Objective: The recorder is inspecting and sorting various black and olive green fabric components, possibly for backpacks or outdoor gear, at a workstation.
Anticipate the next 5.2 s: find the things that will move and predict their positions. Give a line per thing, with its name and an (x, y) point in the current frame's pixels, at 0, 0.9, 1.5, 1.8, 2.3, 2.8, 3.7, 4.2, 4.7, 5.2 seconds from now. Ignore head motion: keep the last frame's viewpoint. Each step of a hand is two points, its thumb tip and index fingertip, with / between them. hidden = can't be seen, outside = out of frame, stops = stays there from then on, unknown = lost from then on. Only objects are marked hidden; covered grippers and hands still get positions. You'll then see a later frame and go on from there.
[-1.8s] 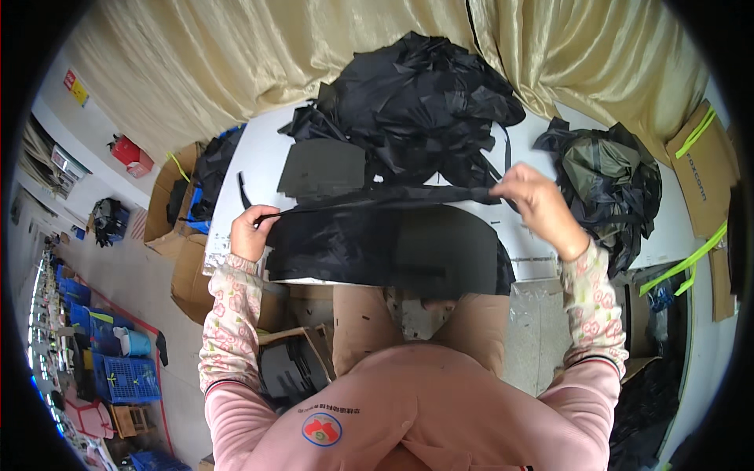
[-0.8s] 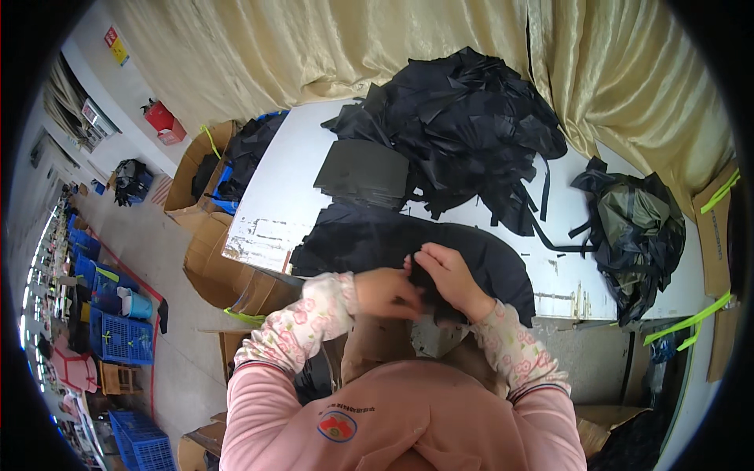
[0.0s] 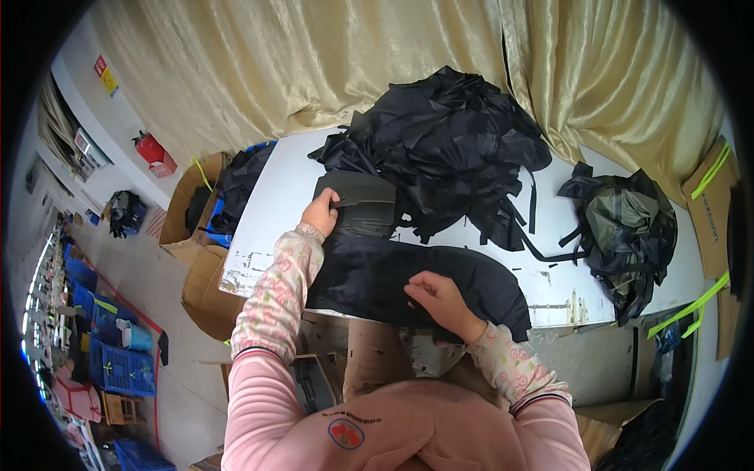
black fabric piece with strap: (395, 280) (414, 305) (386, 273) (386, 280) (382, 283) (382, 283) (391, 284) stops
dark gray curved stiff panel: (357, 192) (428, 230) (470, 291) (470, 295) (466, 297) (468, 301) (480, 299) (473, 297) (473, 307) (473, 307)
left hand: (331, 217)/(334, 203) (359, 256)/(394, 229) (250, 253)/(244, 249) (275, 276)/(266, 269) (446, 318)/(460, 319) (453, 322)/(460, 314) (311, 298)/(319, 291) (294, 256)/(284, 254) (373, 262)/(373, 248) (422, 206)/(410, 179)
right hand: (407, 291)/(406, 290) (479, 280)/(459, 244) (507, 309)/(507, 304) (510, 315)/(510, 310) (519, 311)/(516, 305) (513, 320)/(519, 314) (522, 315)/(531, 310) (515, 319)/(521, 316) (503, 231)/(503, 228) (439, 131)/(426, 128)

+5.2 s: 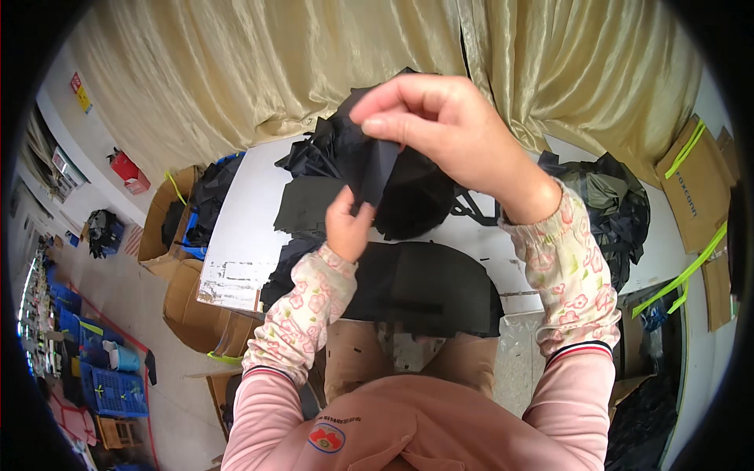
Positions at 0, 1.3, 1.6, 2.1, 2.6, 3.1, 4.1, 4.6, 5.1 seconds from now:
black fabric piece with strap: (395, 183) (349, 153) (382, 255) (383, 285) (373, 290) (359, 290) (367, 294) (378, 302) (355, 275)
dark gray curved stiff panel: (306, 205) (306, 205) (306, 205) (306, 205) (306, 205) (306, 205) (376, 214) (381, 222) (434, 287)
left hand: (383, 202)/(370, 177) (297, 240)/(289, 236) (295, 280)/(295, 271) (320, 308)/(321, 301) (249, 278)/(260, 271) (336, 230)/(350, 203) (342, 258)/(344, 231) (334, 262)/(355, 232) (223, 260)/(219, 252)
right hand: (377, 125)/(367, 124) (446, 53)/(444, 43) (512, 253)/(517, 243) (460, 326)/(454, 288) (439, 357)/(424, 321) (360, 272)/(354, 245) (365, 254)/(364, 256) (432, 260)/(421, 230) (476, 304)/(479, 294)

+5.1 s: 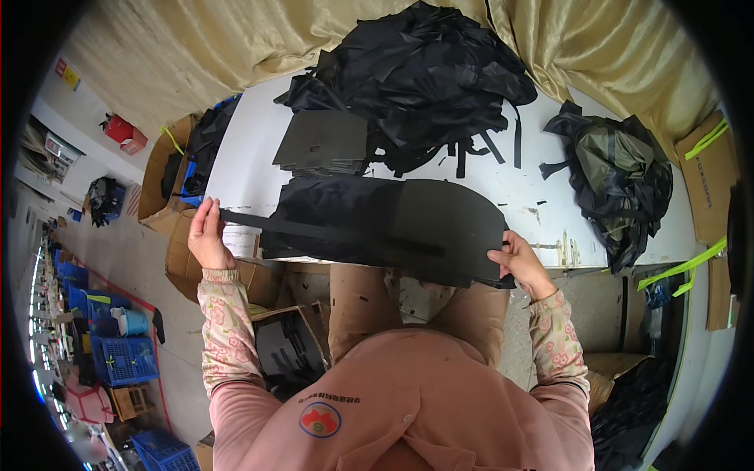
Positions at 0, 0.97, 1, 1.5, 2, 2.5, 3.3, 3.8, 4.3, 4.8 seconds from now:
dark gray curved stiff panel: (448, 231) (442, 236) (442, 236) (437, 234) (456, 230) (464, 231) stops
black fabric piece with strap: hidden hidden hidden hidden hidden hidden (448, 142) (421, 142) (319, 73) (279, 97)
left hand: (214, 208)/(211, 199) (432, 254)/(442, 249) (434, 255)/(442, 250) (440, 259)/(445, 252) (449, 327)/(464, 309) (437, 298)/(465, 258) (434, 295)/(455, 257) (387, 146)/(390, 141) (264, 38)/(286, 30) (192, 90)/(211, 85)
right hand: (490, 252)/(494, 242) (501, 257)/(503, 244) (500, 257)/(503, 244) (497, 256)/(505, 240) (507, 249)/(511, 238) (479, 174)/(481, 163) (393, 196)/(382, 178) (412, 163)/(401, 144) (454, 165)/(447, 137) (379, 167)/(370, 150)

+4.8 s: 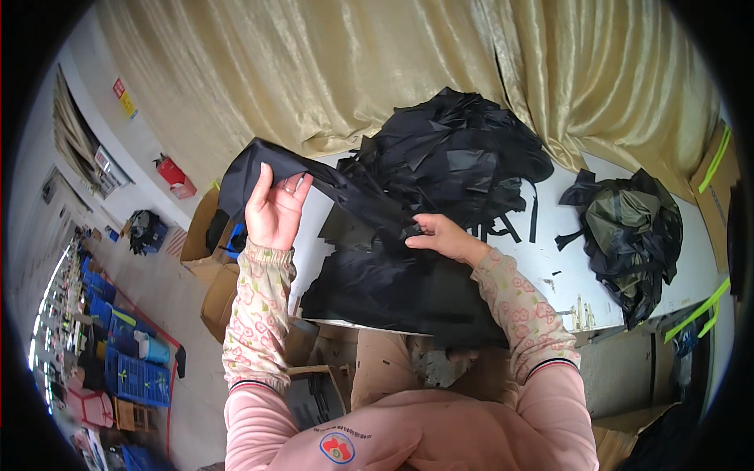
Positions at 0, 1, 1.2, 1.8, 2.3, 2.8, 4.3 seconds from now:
black fabric piece with strap: (330, 186) (432, 277) (423, 272) (416, 296) (409, 297) stops
left hand: (261, 169)/(277, 169) (390, 292)/(402, 276) (356, 279)/(359, 269) (318, 289)/(322, 282) (348, 296)/(353, 281) (311, 269)/(292, 249) (253, 250)/(270, 266)
right hand: (408, 248)/(401, 234) (468, 230)/(469, 220) (499, 211)/(497, 203) (517, 321)/(505, 311) (468, 309)/(465, 297) (471, 325)/(465, 305) (477, 329)/(478, 326)

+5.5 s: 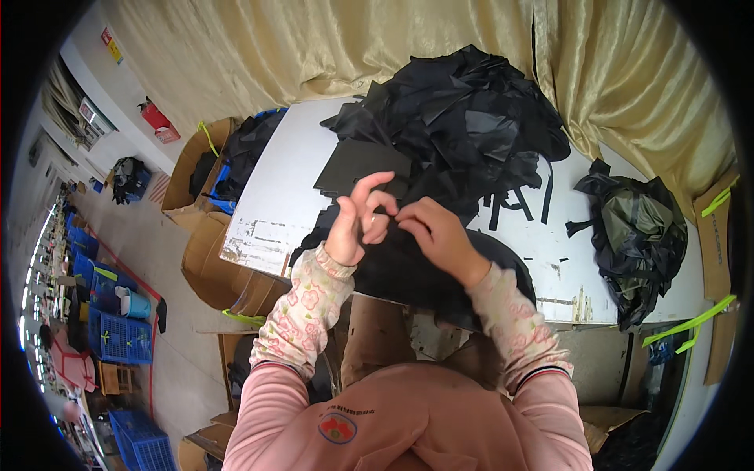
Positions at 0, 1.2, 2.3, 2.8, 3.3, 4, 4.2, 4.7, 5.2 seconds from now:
black fabric piece with strap: (406, 268) (400, 277) (416, 277) (405, 288) (350, 271) (391, 260) stops
dark gray curved stiff panel: (359, 165) (359, 165) (425, 193) (441, 231) (439, 238) (483, 281) stops
left hand: (332, 193)/(386, 177) (382, 205)/(416, 205) (375, 232)/(380, 205) (360, 252)/(401, 219) (308, 226)/(300, 200) (389, 308)/(405, 321) (454, 313)/(471, 324) (468, 308)/(474, 302) (468, 314)/(475, 305)
right hand: (407, 223)/(407, 218) (395, 259)/(400, 244) (401, 234)/(404, 240) (434, 259)/(431, 230) (494, 275)/(492, 258) (522, 298)/(525, 290) (526, 297)/(526, 289) (521, 307)/(528, 295) (519, 308)/(526, 295)

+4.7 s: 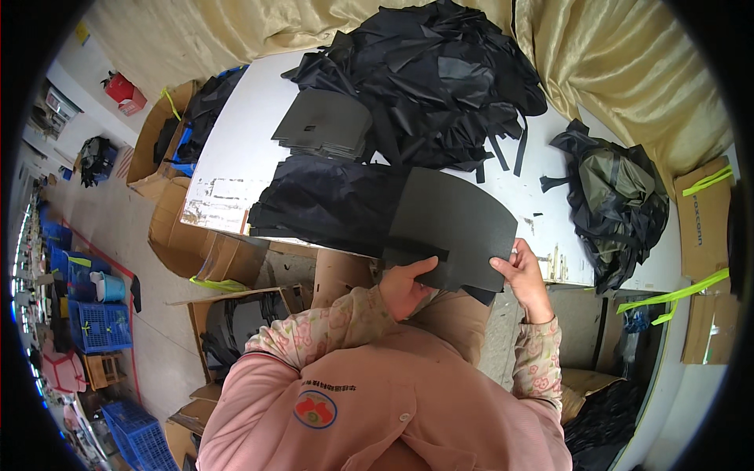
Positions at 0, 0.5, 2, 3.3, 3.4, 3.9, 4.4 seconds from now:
black fabric piece with strap: hidden hidden (441, 148) (429, 129) (429, 118) (396, 80) (418, 112)
left hand: (435, 259)/(442, 252) (435, 265)/(443, 256) (427, 306)/(456, 262) (359, 166)/(359, 160) (360, 148)/(360, 142) (378, 99)/(377, 80) (291, 141)/(291, 123)
right hand: (493, 260)/(501, 247) (491, 261)/(499, 248) (482, 170)/(477, 155) (534, 59)/(538, 51) (543, 43)/(548, 37) outside (536, 50)/(528, 42)

